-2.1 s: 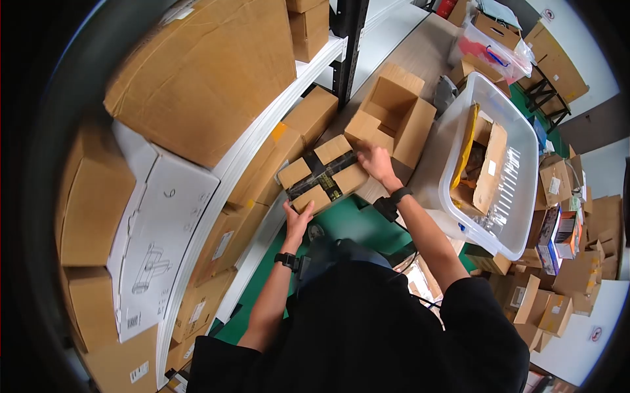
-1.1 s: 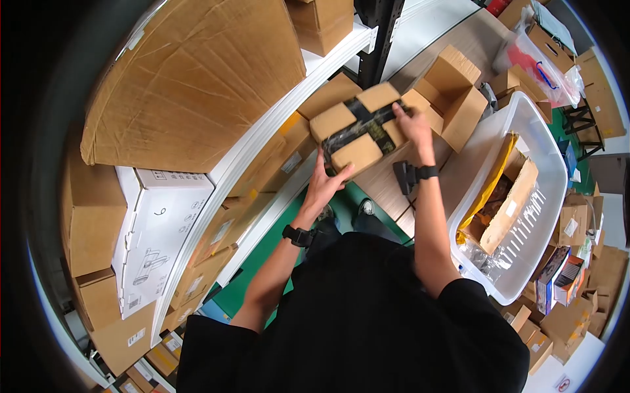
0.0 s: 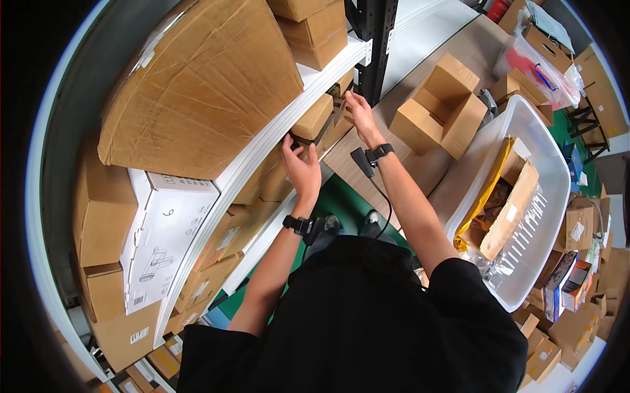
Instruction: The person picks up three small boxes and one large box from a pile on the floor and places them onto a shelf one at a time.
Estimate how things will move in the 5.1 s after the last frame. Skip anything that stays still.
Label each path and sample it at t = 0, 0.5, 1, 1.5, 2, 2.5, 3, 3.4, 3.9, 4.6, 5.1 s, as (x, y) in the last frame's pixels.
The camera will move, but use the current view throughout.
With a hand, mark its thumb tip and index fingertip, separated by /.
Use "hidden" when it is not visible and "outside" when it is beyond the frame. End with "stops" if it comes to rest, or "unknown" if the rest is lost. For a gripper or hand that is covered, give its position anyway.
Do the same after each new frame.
left hand: (314, 148)/(287, 136) (314, 139)/(293, 128) (326, 199)/(311, 185) (287, 310)/(285, 306) (273, 325)/(274, 322) (291, 368)/(289, 364) (286, 388)/(285, 385) (269, 380)/(267, 376) (272, 383)/(270, 380) outside/(292, 391) outside
right hand: (346, 92)/(349, 93) (359, 73)/(353, 73) (366, 96)/(368, 96) (357, 222)/(361, 220) (343, 316)/(345, 310) (370, 338)/(370, 335) (366, 368)/(369, 364) (340, 386)/(342, 382) outside outside outside

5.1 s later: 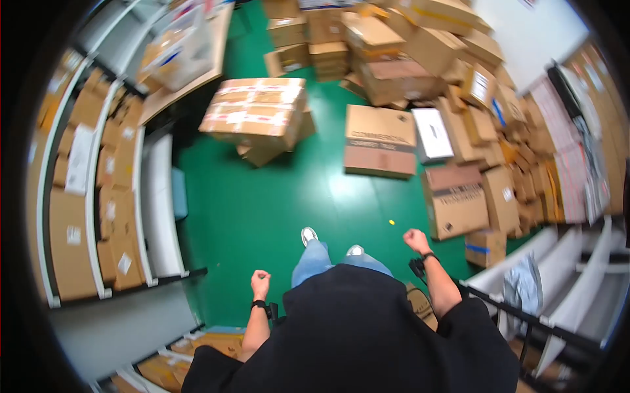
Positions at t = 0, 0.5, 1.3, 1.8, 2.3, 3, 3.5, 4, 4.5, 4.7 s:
large carpet tile cardboard box: (380, 140) (380, 140) (380, 140) (380, 140) (380, 146) (367, 144) (357, 158) (283, 200) (217, 227) (202, 230)
left hand: (268, 275)/(265, 274) (294, 228)/(294, 227) (383, 140)/(380, 139) (389, 143)/(372, 138) (359, 140)/(347, 142) (351, 183)/(341, 177) (319, 211)/(313, 213) (275, 292)/(273, 284) (215, 304)/(217, 302) (198, 302)/(200, 300)
right hand: (405, 238)/(406, 237) (436, 238)/(436, 234) (473, 198)/(472, 196) (447, 159)/(448, 162) (408, 137)/(411, 142) (423, 128)/(417, 133) (395, 97)/(384, 106) (303, 105)/(293, 123) (212, 150)/(215, 157) (198, 159)/(202, 166)

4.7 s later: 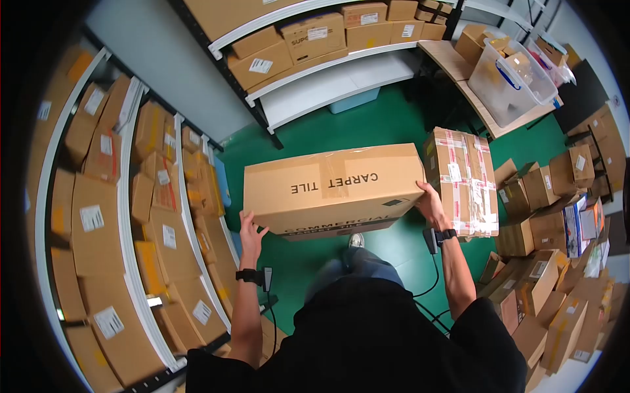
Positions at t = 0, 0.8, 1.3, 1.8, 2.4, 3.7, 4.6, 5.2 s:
large carpet tile cardboard box: (335, 191) (384, 107) (425, 162) (427, 174) (432, 170) (431, 127) (436, 98) (472, 112)
left hand: (249, 213)/(250, 205) (302, 95)/(308, 87) (364, 117)/(369, 108) (357, 112)/(365, 102) (369, 105)/(372, 103) (389, 77)/(378, 75) (426, 103)/(421, 89) (444, 115)/(460, 101)
right hand: (421, 183)/(410, 180) (439, 168)/(465, 155) (436, 208)/(467, 210) (412, 207)/(450, 210) (464, 222)/(470, 215) (518, 186)/(501, 186) (452, 143)/(453, 148) (466, 140)/(466, 148)

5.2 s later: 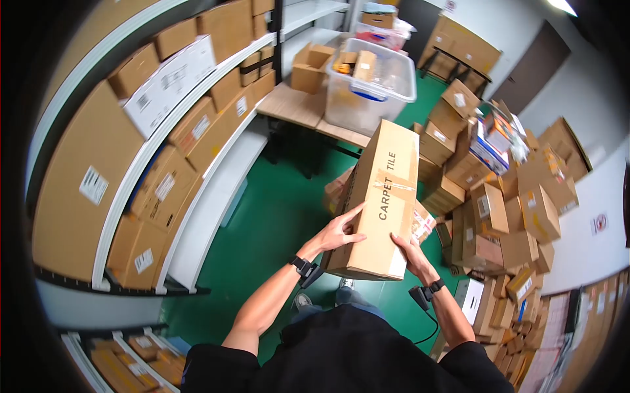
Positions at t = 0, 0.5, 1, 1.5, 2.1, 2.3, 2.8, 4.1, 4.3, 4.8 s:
large carpet tile cardboard box: (379, 199) (447, 226) (447, 234) (445, 239) (449, 243) (450, 244) (447, 241) (446, 238) (450, 232) (448, 219)
left hand: (366, 240)/(365, 201) (412, 249)/(414, 225) (407, 244)/(405, 229) (412, 242)/(412, 231) (417, 225)/(412, 228) (421, 226)/(411, 227) (412, 221)/(406, 221) (403, 217)/(403, 219) (403, 223)/(404, 220) (402, 226)/(403, 217)
right hand: (393, 236)/(390, 230) (438, 261)/(443, 248) (442, 262)/(446, 254) (432, 278)/(420, 277) (422, 269)/(419, 272) (420, 264)/(418, 268) (419, 265)/(415, 267) (416, 268)/(415, 269) (416, 267)/(420, 264) (423, 257)/(431, 252)

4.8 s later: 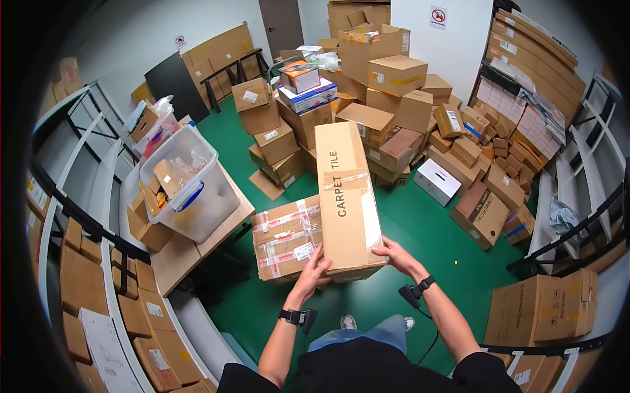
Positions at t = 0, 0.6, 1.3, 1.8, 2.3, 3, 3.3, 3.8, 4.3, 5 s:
large carpet tile cardboard box: (348, 199) (319, 200) (299, 211) (316, 204) (350, 192) (350, 181) (370, 165) (474, 173) (531, 214) (557, 228)
left hand: (330, 258)/(322, 244) (335, 272)/(322, 253) (279, 285)/(277, 273) (293, 269)/(289, 259) (344, 249)/(331, 232) (351, 216)/(330, 207) (367, 187)/(346, 172) (453, 183)/(454, 166) (514, 212)/(517, 199) (546, 220)/(548, 214)
right hand: (374, 248)/(372, 230) (371, 224)/(362, 216) (311, 274)/(329, 246) (336, 249)/(349, 232) (379, 226)/(376, 210) (386, 200)/(376, 186) (401, 188)/(395, 178) (472, 205)/(483, 199) (525, 235)/(534, 235) (553, 239)/(554, 248)

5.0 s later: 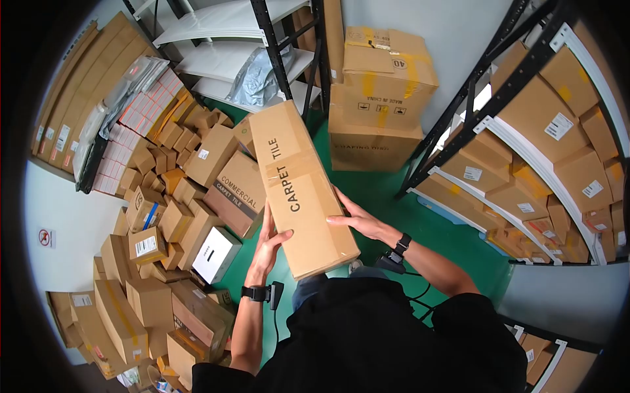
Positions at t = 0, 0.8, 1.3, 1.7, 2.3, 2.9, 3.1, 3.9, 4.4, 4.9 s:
large carpet tile cardboard box: (300, 189) (284, 123) (301, 147) (279, 149) (210, 161) (180, 210) (178, 251) outside outside outside
left hand: (291, 236)/(271, 200) (269, 158)/(269, 132) (283, 168)/(289, 141) (264, 172)/(269, 148) (210, 183)/(204, 172) (195, 212)/(187, 225) (198, 246)/(191, 267) outside outside outside
right hand: (328, 222)/(330, 186) (295, 159)/(315, 138) (307, 178)/(326, 167) (288, 176)/(306, 162) (231, 172)/(239, 157) (206, 203)/(200, 195) (203, 234)/(191, 232) outside outside outside

